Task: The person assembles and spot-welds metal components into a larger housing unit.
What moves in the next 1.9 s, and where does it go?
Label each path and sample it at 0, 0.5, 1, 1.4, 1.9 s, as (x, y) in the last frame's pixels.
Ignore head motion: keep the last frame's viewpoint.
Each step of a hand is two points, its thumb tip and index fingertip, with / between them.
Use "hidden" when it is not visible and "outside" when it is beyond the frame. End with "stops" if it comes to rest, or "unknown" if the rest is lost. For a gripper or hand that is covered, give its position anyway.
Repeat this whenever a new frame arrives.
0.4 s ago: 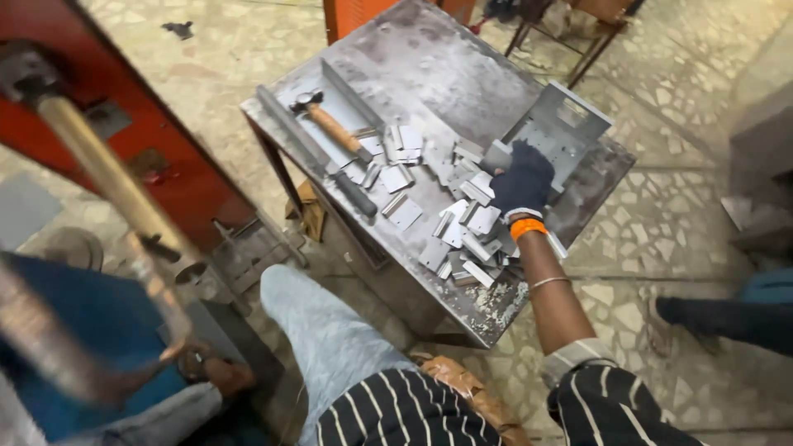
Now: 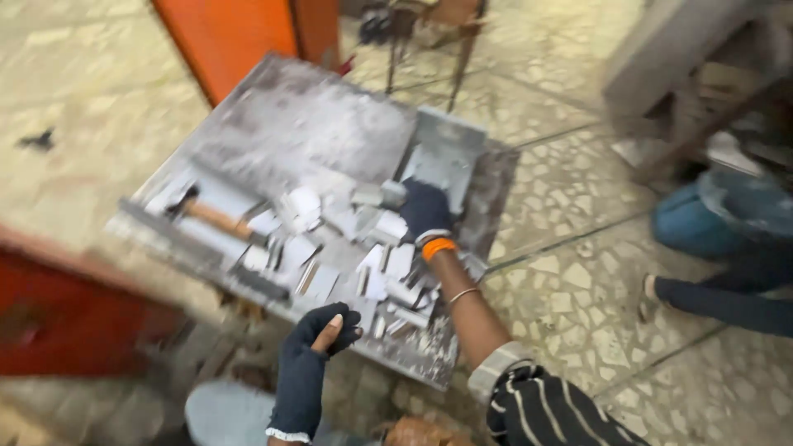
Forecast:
gray sheet metal housing with cutout: (436, 161) (422, 170) (327, 269) (286, 324) outside
left hand: (334, 322)/(344, 311) (297, 243)/(328, 236) (195, 288)/(234, 245) (180, 372)/(210, 364) outside
right hand: (401, 202)/(402, 187) (383, 201)/(394, 188) (424, 196)/(410, 238) (359, 279)/(335, 262) (267, 398)/(255, 411)

